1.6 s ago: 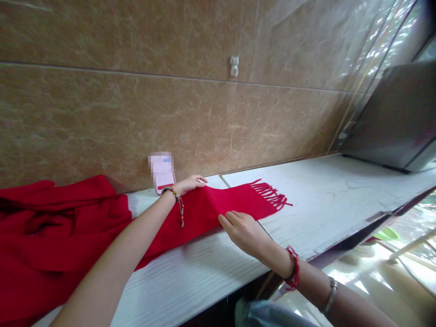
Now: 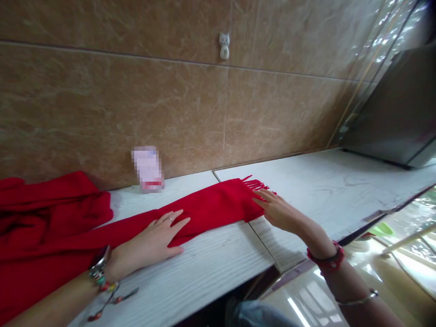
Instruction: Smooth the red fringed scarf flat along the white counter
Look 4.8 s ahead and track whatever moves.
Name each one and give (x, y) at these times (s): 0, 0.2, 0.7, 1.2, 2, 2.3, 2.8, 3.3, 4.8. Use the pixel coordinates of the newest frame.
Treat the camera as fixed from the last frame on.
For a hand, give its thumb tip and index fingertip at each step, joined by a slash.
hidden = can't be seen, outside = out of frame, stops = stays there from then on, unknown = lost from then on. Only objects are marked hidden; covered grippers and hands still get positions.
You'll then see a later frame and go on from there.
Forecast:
red fringed scarf: (146, 223) (126, 230) (121, 241) (125, 245) (130, 228) (129, 230) (133, 233) (137, 230) (154, 242)
left hand: (179, 248)/(190, 219) (161, 242)/(172, 214) (77, 244)/(99, 235) (96, 271)/(119, 243) (90, 240)/(119, 229) (77, 242)/(107, 232) (96, 249)/(122, 240) unknown
right hand: (265, 208)/(248, 200) (220, 223)/(208, 211) (206, 224)/(197, 225) (211, 226)/(192, 217) (215, 217)/(205, 208) (213, 216)/(208, 212) (217, 219)/(217, 223) (220, 218)/(218, 220) (219, 230)/(215, 233)

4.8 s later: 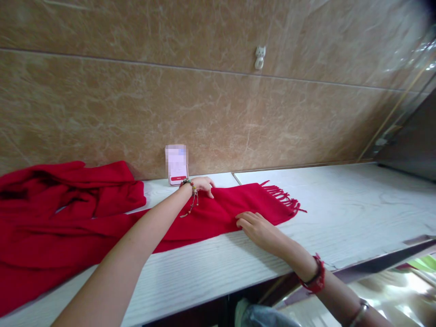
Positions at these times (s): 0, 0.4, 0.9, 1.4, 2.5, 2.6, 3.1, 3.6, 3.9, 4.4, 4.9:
red fringed scarf: (181, 229) (186, 231) (165, 217) (164, 217) (164, 220) (163, 221) (150, 222) (152, 234) (144, 239) (143, 244) (153, 227)
left hand: (213, 199)/(215, 191) (220, 201)/(219, 195) (225, 193)/(227, 188) (233, 208)/(238, 201) (226, 220)/(224, 203) (226, 219)/(223, 203) (209, 222)/(211, 206) (160, 215)/(163, 210) (156, 212)/(156, 214) (136, 227)/(148, 223) (145, 199)/(154, 198)
right hand: (242, 227)/(237, 229) (242, 228)/(236, 231) (242, 229)/(236, 231) (245, 228)/(232, 222) unknown

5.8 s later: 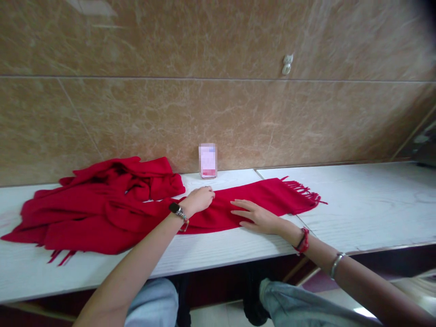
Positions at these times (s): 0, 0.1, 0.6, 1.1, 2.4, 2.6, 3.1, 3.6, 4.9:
red fringed scarf: (198, 222) (201, 221) (202, 224) (196, 198) (197, 199) (198, 200) (197, 202) (194, 201) (210, 199)
right hand: (241, 224)/(230, 215) (242, 223)/(232, 217) (244, 218)/(235, 215) (243, 219)/(240, 222) (242, 224)/(232, 211) (243, 211)/(236, 196) (248, 201)/(246, 188) (277, 193)/(270, 189) (313, 203)/(296, 201)

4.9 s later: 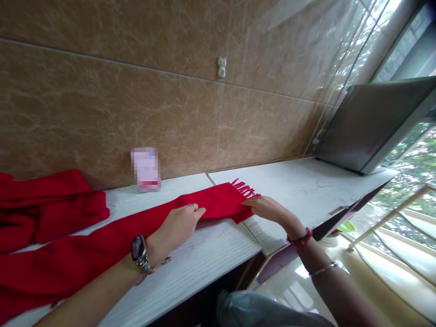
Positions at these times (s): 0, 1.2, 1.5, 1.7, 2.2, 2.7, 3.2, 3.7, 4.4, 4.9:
red fringed scarf: (140, 226) (143, 236) (143, 238) (142, 239) (143, 235) (142, 239) (141, 239) (140, 239) (142, 235) (140, 240)
left hand: (193, 217)/(203, 215) (229, 215)/(232, 211) (236, 221)/(240, 216) (242, 232)/(247, 229) (229, 223)/(237, 220) (233, 234)/(236, 234) (224, 224)/(229, 226) (234, 229)/(230, 229) (238, 221)/(223, 198) (228, 217)/(215, 200)
right hand: (254, 207)/(241, 207) (249, 202)/(246, 206) (256, 203)/(250, 208) (261, 212)/(256, 217) (249, 210)/(246, 215) (256, 219)/(253, 222) (256, 218)/(255, 220) (258, 220)/(254, 222) (228, 201)/(222, 197) (228, 195)/(228, 186)

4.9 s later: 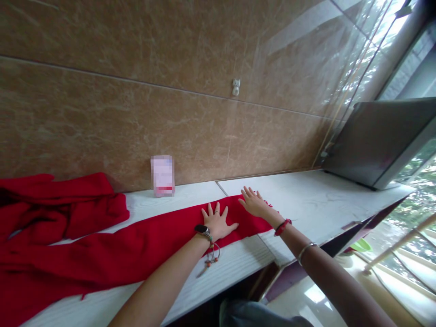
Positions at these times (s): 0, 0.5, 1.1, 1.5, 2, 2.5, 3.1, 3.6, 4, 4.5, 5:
red fringed scarf: (155, 242) (144, 236) (140, 243) (124, 251) (118, 252) (119, 254) (118, 253) (145, 243) (133, 231) (135, 229) (139, 231)
left hand: (239, 223)/(226, 207) (193, 227)/(188, 214) (138, 222)/(144, 212) (63, 251)/(95, 236) (52, 260)/(71, 252) (1, 272)/(10, 265) (77, 242)/(93, 228) (134, 255)/(135, 234) (186, 223)/(183, 208) (187, 228)/(188, 217) (176, 240)/(196, 228)
right hand: (238, 202)/(238, 193) (231, 205)/(226, 200) (180, 212)/(179, 199) unknown

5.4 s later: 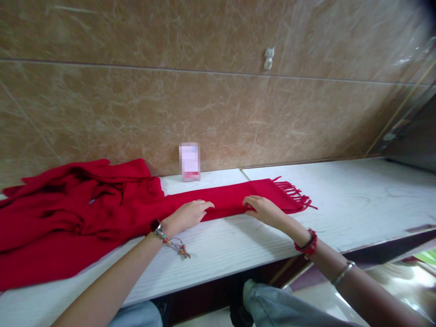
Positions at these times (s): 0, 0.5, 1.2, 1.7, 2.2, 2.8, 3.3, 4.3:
red fringed scarf: (174, 203) (174, 204) (174, 205) (173, 207) (173, 212) (173, 208) (175, 205) (175, 203)
left hand: (206, 211)/(214, 208) (211, 218)/(212, 215) (211, 214)/(210, 213) (215, 216)/(215, 213) (215, 220)/(218, 222) (219, 215)/(224, 208) (216, 208)/(220, 198) (223, 213)/(232, 205)
right hand: (247, 210)/(243, 207) (249, 208)/(247, 210) (240, 216)/(234, 206) (231, 210)/(231, 212) (234, 216)/(234, 219) (238, 221)/(232, 222) stops

